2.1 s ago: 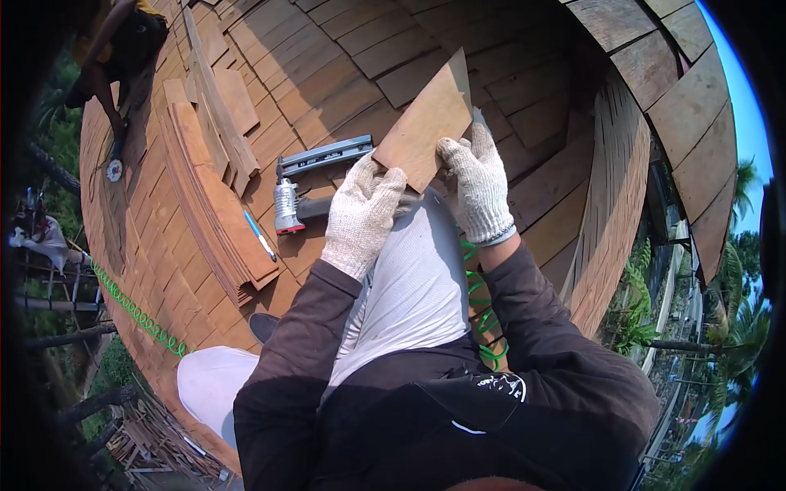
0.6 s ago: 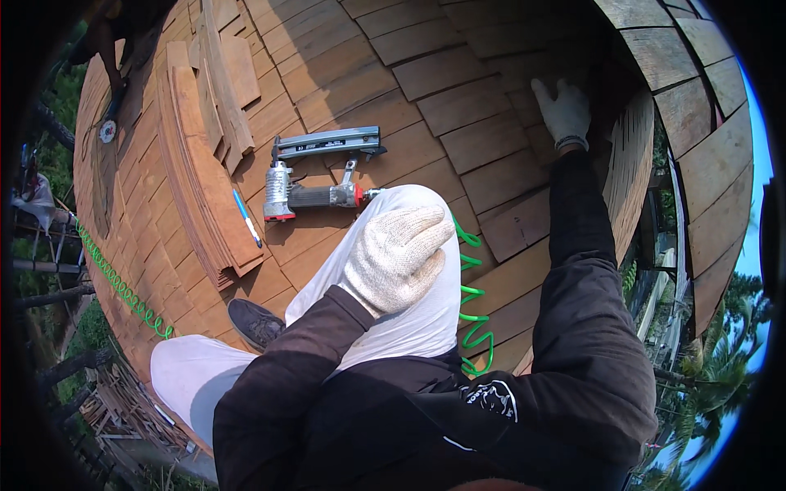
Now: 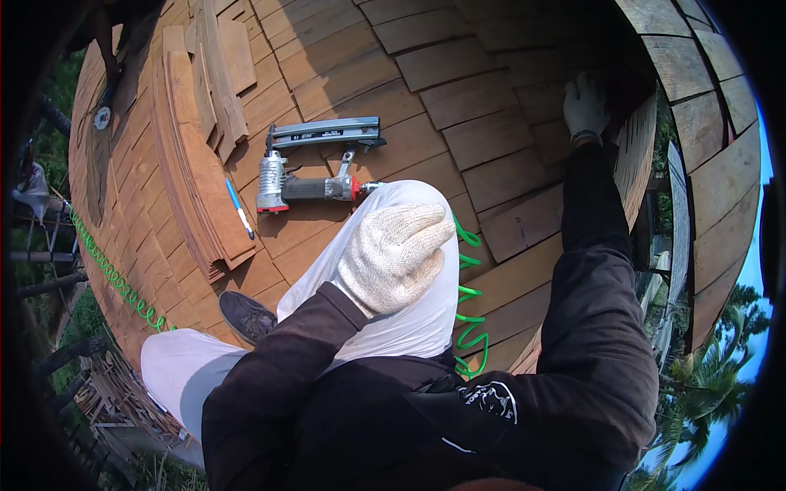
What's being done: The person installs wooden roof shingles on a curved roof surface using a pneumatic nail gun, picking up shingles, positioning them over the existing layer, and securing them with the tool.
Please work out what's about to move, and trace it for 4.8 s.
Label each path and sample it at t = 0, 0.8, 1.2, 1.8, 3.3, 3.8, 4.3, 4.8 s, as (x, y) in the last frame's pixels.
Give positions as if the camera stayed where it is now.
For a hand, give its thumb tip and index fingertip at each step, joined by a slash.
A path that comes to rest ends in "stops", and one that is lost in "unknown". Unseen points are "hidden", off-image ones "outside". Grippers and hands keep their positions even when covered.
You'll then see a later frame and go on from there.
small angle-cut wooden shingle: hidden (625, 84) (643, 123) (635, 93) (635, 103) (636, 105) (630, 103) (635, 112)
left hand: (431, 256)/(447, 229) (425, 255)/(445, 230) (421, 255)/(443, 228) (423, 254)/(446, 228) (414, 258)/(437, 232) stops
right hand: (567, 83)/(581, 71) (595, 84)/(613, 89) (625, 110)/(630, 110) (597, 96)/(610, 88) (592, 90)/(618, 90) (581, 92)/(611, 95) (578, 78)/(615, 90) (583, 80)/(616, 89)

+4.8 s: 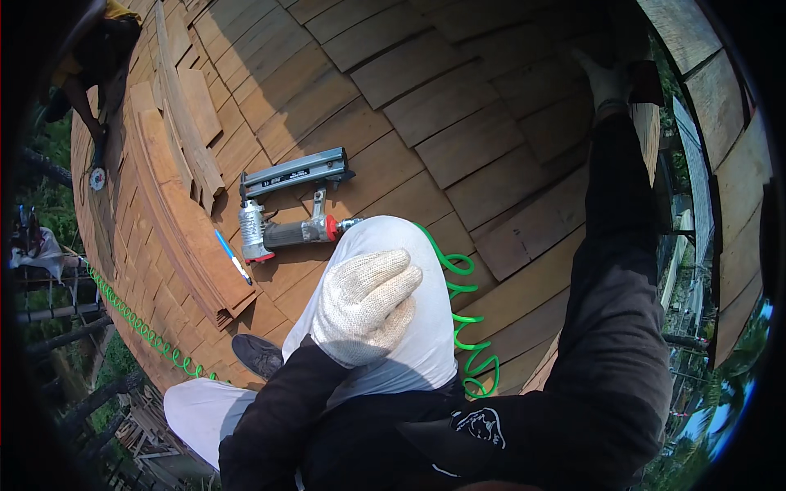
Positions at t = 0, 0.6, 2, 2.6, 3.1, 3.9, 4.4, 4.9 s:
small angle-cut wooden shingle: (639, 81) (634, 71) (633, 113) (615, 115) (611, 105) hidden hidden hidden
silver pneumatic nail gun: (287, 207) (287, 207) (287, 207) (287, 207) (287, 207) (283, 214) (281, 190) (495, 40)
left hand: (399, 302)/(416, 277) (397, 306)/(415, 281) (393, 300)/(409, 273) (396, 297)/(411, 273) (399, 296)/(412, 273) (445, 337)/(455, 320) (437, 322)/(442, 297) (442, 332)/(456, 320)
right hand: (575, 53)/(613, 58) (564, 56)/(606, 49) (631, 105)/(633, 99) (627, 137)/(628, 139) (625, 135)/(626, 129) (320, 247)/(300, 204) (297, 209)/(287, 189) (481, 57)/(484, 61)

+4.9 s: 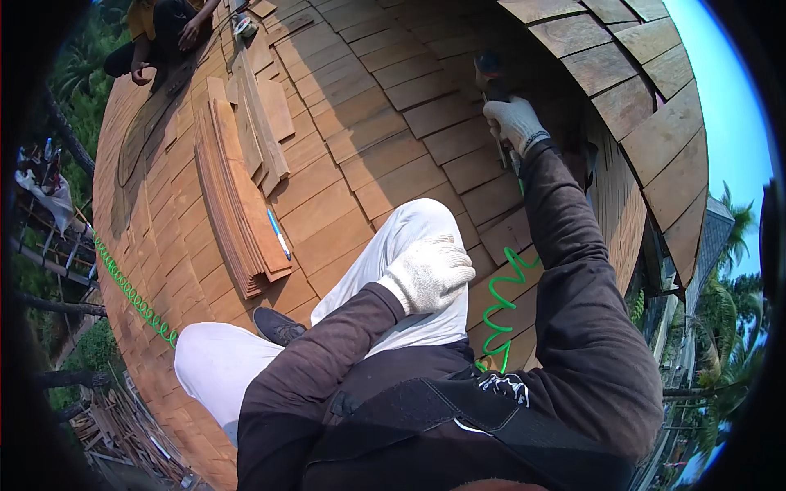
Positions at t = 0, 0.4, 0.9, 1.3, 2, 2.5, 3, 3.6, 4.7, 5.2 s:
silver pneumatic nail gun: (496, 98) (566, 130) (563, 126) (557, 109) (364, 180) (342, 198) stops
left hand: (458, 287)/(469, 276) (458, 287)/(467, 276) (459, 291)/(469, 278) (461, 285)/(468, 275) (456, 287)/(469, 273) (455, 291)/(466, 278) (452, 299)/(472, 280) (446, 314)/(465, 292) (450, 298)/(463, 273) (446, 292)/(457, 270)
right hand: (487, 108)/(489, 112) (568, 112)/(565, 120) (562, 111)/(562, 117) (554, 95)/(555, 99) (387, 212)/(359, 188) (555, 142)/(566, 143) (589, 150)/(588, 146) (576, 92)/(594, 76) (584, 78)/(595, 77) (542, 90)/(549, 85)

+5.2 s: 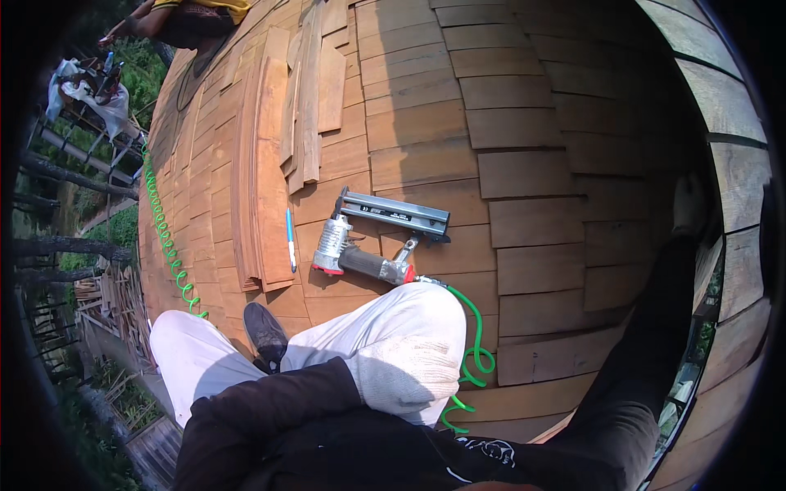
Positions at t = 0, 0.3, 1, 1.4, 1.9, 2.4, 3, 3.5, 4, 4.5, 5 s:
left hand: (430, 398)/(457, 382) (437, 389)/(456, 388) (412, 366)/(418, 346) (242, 123)/(262, 73) (266, 285)/(274, 258) (288, 282)/(296, 253) (303, 280)/(309, 252) (290, 269)/(294, 243) (290, 279)/(292, 254) (297, 276)/(302, 251) (296, 276)/(299, 248)
right hand: (683, 177)/(692, 174) (632, 198)/(645, 186) (332, 228)/(340, 194) (319, 209)/(332, 179) (298, 235)/(311, 206) (309, 215)/(323, 185) (300, 159)/(328, 109) (280, 234)/(295, 190) (290, 238)/(303, 201) (301, 246)/(312, 203) (303, 244)/(319, 205)

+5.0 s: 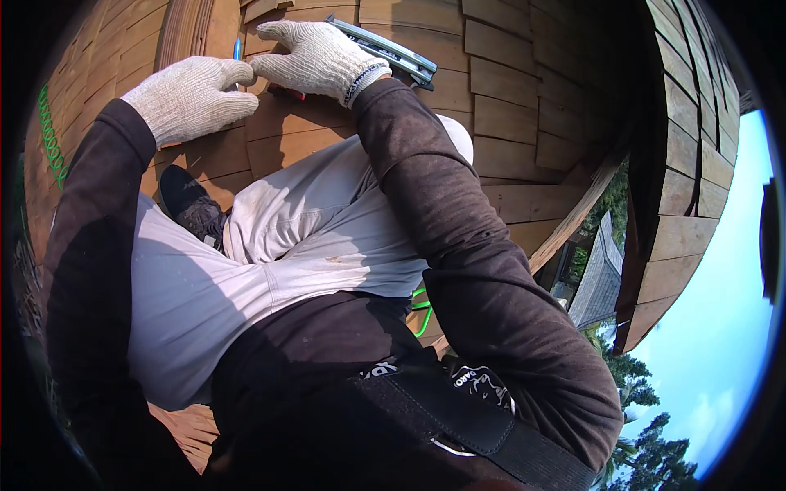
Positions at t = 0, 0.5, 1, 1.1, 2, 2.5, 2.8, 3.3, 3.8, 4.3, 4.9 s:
left hand: (244, 101)/(241, 76) (277, 149)/(283, 116) (271, 152)/(281, 109) (262, 135)/(272, 108) (209, 111)/(206, 97) (224, 111)/(211, 103) (225, 114)/(215, 101) (241, 82)/(231, 72) (229, 73)/(223, 64) (229, 51)/(224, 42) outside
right hand: (252, 67)/(269, 32) (246, 51)/(257, 16) (244, 42)/(254, 13) (249, 42)/(260, 13) (237, 32)/outside (235, 33)/outside (241, 36)/outside (277, 17)/outside (272, 10)/outside (289, 5)/outside outside

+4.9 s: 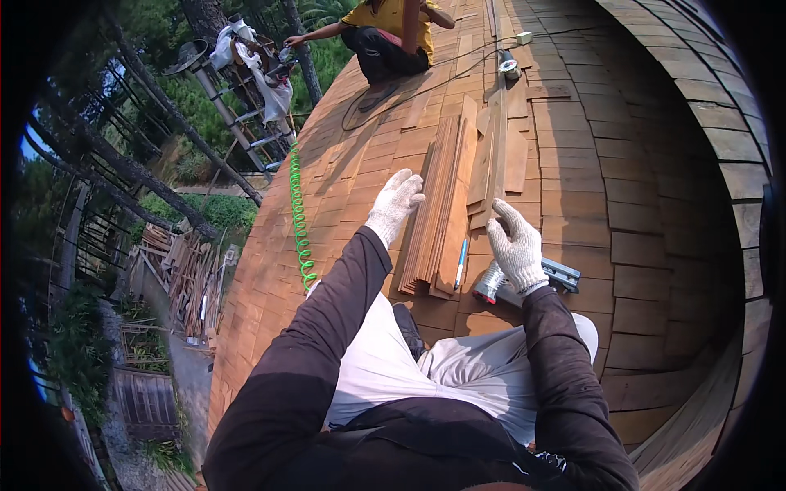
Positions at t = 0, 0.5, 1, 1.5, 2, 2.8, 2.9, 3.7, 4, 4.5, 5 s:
long reddish wooden beam: (410, 22) (410, 22) (404, 86) (398, 152) (409, 179) (566, 311) (573, 313) (642, 381) (650, 374) (663, 377) (679, 414)
left hand: (410, 179)/(408, 172) (392, 164)/(408, 168) (373, 155)/(399, 156) (392, 156)/(411, 168) (383, 224)/(412, 241) (365, 413)/(423, 349) (367, 413)/(428, 351) (587, 445)/(611, 398) (581, 453)/(612, 424) (596, 446)/(619, 433) (594, 439)/(606, 428)
right hand: (491, 223)/(497, 203) (503, 213)/(505, 197) (519, 203)/(512, 191) (510, 209)/(506, 199) (478, 215)/(468, 208) (548, 337)/(550, 317) (554, 347)/(557, 325) (688, 380)/(679, 362) (646, 408)/(643, 402) (668, 395)/(680, 389) (678, 434)/(686, 423)

